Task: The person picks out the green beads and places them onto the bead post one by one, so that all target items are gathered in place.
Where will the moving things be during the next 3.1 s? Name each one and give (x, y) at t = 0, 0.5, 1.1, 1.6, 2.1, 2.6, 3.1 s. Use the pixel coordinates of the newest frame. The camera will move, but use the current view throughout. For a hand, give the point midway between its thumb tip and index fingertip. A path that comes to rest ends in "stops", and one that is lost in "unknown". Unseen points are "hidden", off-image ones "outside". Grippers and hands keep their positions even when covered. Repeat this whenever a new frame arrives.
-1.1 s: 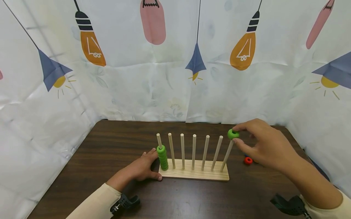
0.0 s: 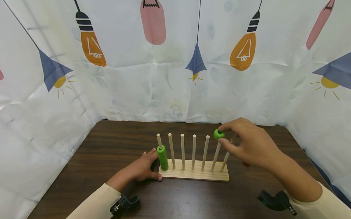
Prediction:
green wooden bead: (219, 134) (210, 134) (198, 132) (188, 131) (176, 131) (164, 131) hidden
right hand: (216, 138) (206, 138) (194, 136) (183, 135) (171, 135) (158, 134) unknown

